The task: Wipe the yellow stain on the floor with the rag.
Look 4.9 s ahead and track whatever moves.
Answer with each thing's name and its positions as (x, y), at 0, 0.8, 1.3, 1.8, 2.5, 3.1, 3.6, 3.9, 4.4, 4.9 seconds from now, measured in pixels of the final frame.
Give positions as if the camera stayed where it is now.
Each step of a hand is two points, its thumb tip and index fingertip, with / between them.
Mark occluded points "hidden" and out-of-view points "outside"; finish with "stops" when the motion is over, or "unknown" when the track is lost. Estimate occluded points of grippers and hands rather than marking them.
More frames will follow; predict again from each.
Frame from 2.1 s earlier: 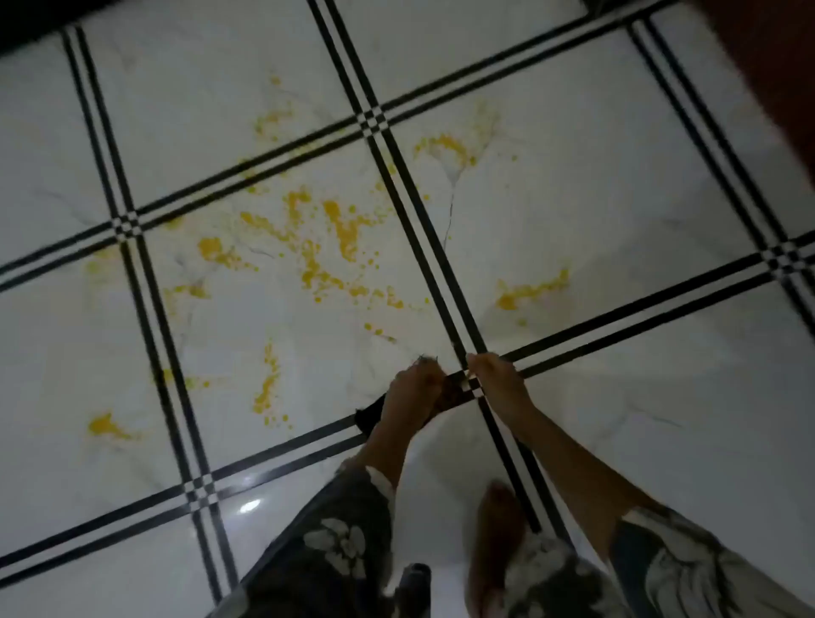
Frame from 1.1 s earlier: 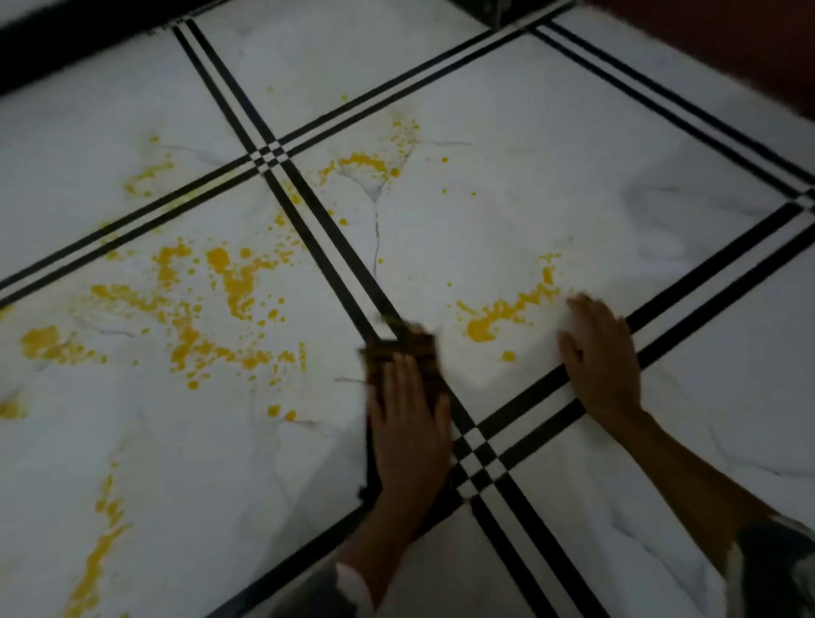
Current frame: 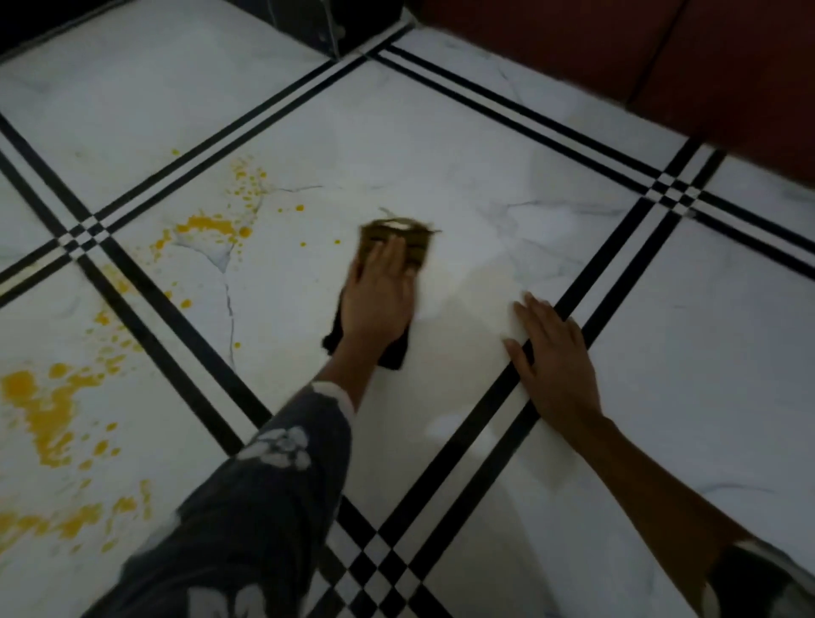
dark brown striped rag: (379, 294) (295, 451) (93, 587) (147, 518) (107, 446) (213, 349) (191, 288) (283, 280) (306, 217) (267, 194)
left hand: (405, 273)/(392, 252) (320, 429)/(321, 391) (108, 534)/(87, 515) (175, 474)/(161, 441) (124, 400)/(81, 391) (238, 328)/(248, 304) (212, 251)/(202, 230) (311, 255)/(309, 238) (326, 200)/(329, 188) (288, 166)/(281, 153)
right hand: (508, 337)/(518, 301) (374, 382)/(382, 356) (255, 431)/(272, 386) (243, 432)/(269, 387) (284, 379)/(299, 341) (299, 269)/(315, 247) (301, 268)/(312, 244) (364, 212)/(377, 182) (367, 213)/(379, 187) (371, 212)/(382, 185)

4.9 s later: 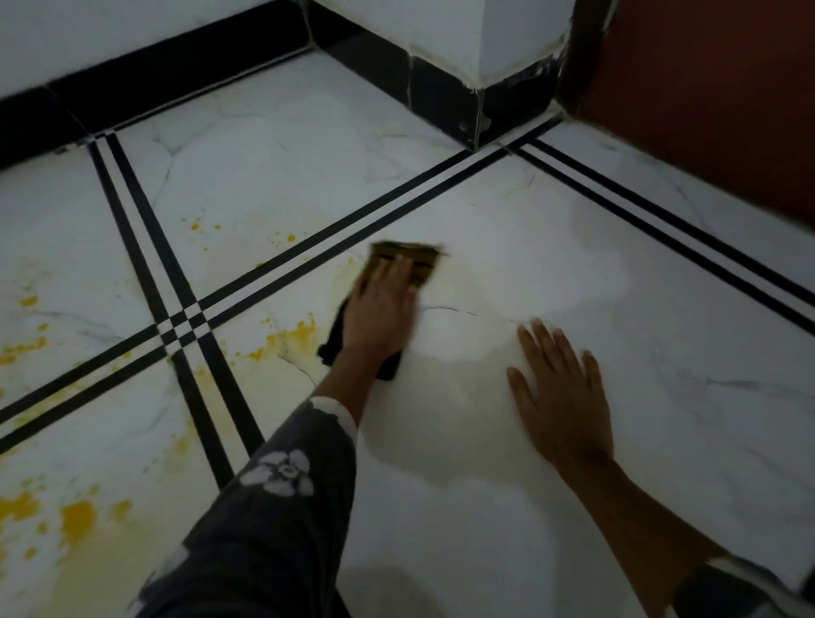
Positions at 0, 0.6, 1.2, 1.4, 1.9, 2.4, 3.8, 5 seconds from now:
dark brown striped rag: (381, 310) (349, 328) (424, 554) (460, 603) outside (308, 482) (232, 377) (328, 244)
left hand: (413, 287)/(403, 263) (393, 301)/(362, 270) (479, 537)/(474, 476) (446, 554)/(480, 547) (378, 584)/(359, 506) (350, 437)/(314, 390) (247, 338)/(229, 314) (348, 221)/(345, 208)
right hand: (515, 370)/(524, 328) (514, 372)/(524, 325) (541, 390)/(549, 354) (577, 423)/(565, 394) (498, 546)/(499, 480) (447, 422)/(448, 366) (378, 362)/(387, 324) (433, 256)/(448, 223)

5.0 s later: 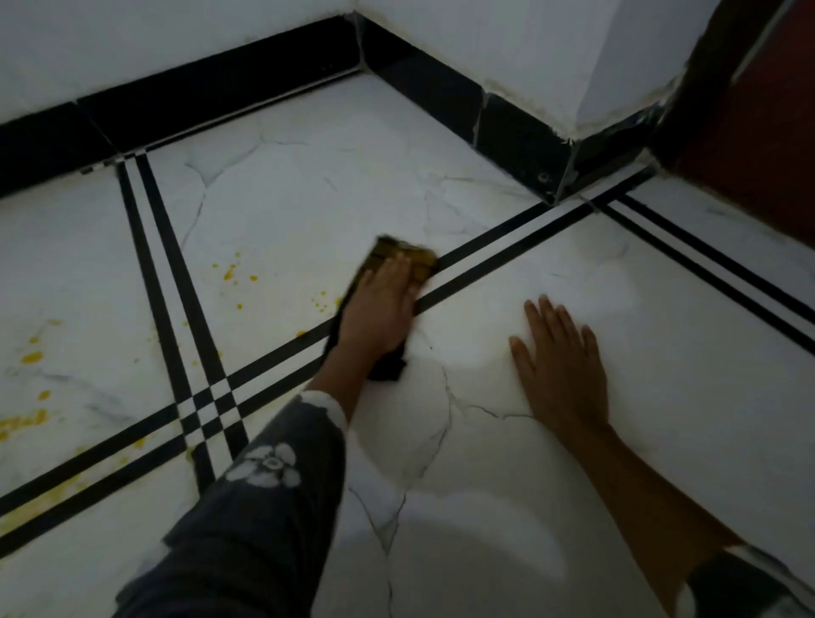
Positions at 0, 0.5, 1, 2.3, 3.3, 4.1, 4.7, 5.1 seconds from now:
dark brown striped rag: (382, 307) (264, 341) (204, 323) (238, 334) outside outside (164, 615) outside
left hand: (409, 285)/(402, 263) (286, 310)/(270, 286) (219, 290)/(201, 271) (254, 302)/(249, 277) outside/(85, 585) outside/(197, 604) (205, 552)/(158, 507) (259, 598)/(302, 583)
right hand: (514, 338)/(532, 297) (373, 321)/(385, 283) (363, 325)/(376, 286) (367, 316)/(380, 277) (295, 508)/(300, 447) (245, 558)/(255, 489) (309, 538)/(319, 458) (369, 484)/(376, 430)

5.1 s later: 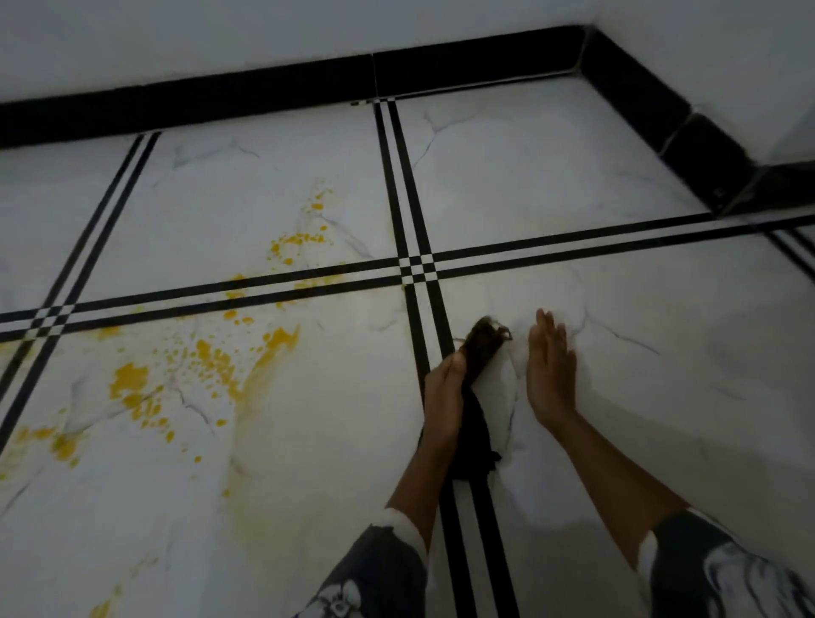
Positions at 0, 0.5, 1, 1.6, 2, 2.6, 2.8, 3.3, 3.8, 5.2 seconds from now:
dark brown striped rag: (469, 401) (441, 399) (441, 357) (444, 354) (444, 342) (432, 354) (407, 402) (346, 373) (296, 281) (287, 223)
left hand: (460, 354)/(482, 360) (372, 369)/(362, 337) (377, 361)/(375, 338) (382, 380)/(405, 383) (350, 367)/(346, 333) (347, 368)/(343, 333) (338, 355)/(329, 329) (370, 338)/(342, 312) (320, 256)/(306, 238) (299, 202)/(287, 190)
right hand: (535, 328)/(542, 307) (426, 371)/(448, 334) (438, 317)/(432, 305) (481, 307)/(468, 302) (419, 323)/(438, 298) (407, 340)/(415, 315) (376, 388)/(380, 364) (447, 305)/(450, 286) (412, 231)/(418, 209) (412, 229)/(418, 211)

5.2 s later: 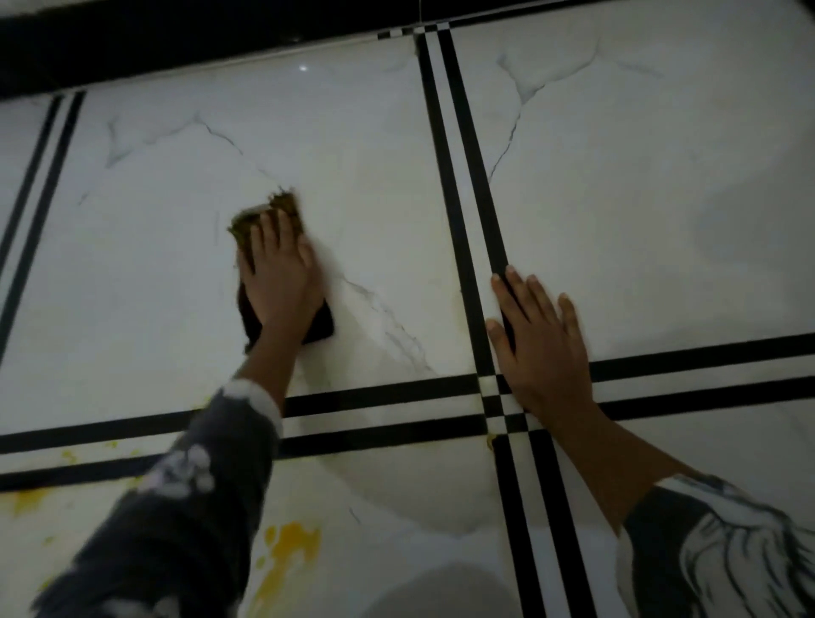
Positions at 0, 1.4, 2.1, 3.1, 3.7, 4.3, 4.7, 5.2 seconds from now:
dark brown striped rag: (280, 274) (331, 445) outside outside outside outside outside outside
left hand: (298, 241)/(276, 215) (360, 408)/(339, 354) outside outside outside outside outside outside
right hand: (493, 320)/(499, 272) (496, 314)/(504, 271) (492, 575)/(494, 491) outside/(499, 590) outside outside outside/(385, 600) outside

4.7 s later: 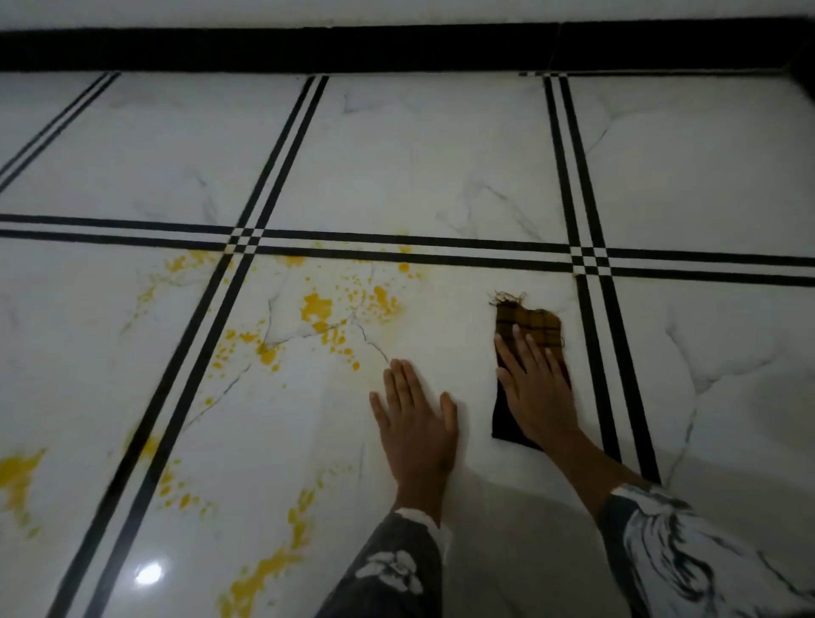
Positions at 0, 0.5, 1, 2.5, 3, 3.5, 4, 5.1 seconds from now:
dark brown striped rag: (528, 376) (520, 379) (491, 370) (403, 263) (387, 275) (386, 347) (367, 398) (287, 260)
left hand: (443, 397)/(401, 370) (437, 387)/(396, 357) (358, 381)/(313, 360) (331, 346)/(288, 335) (331, 346)/(288, 334) (305, 340)/(280, 332) (390, 372)/(370, 343) (301, 236)/(288, 218)
right hand: (501, 359)/(503, 339) (489, 366)/(494, 344) (453, 355)/(460, 335) (373, 261)/(373, 243) (359, 271)/(358, 247) (350, 347)/(355, 323) (438, 330)/(442, 303) (388, 255)/(392, 230)

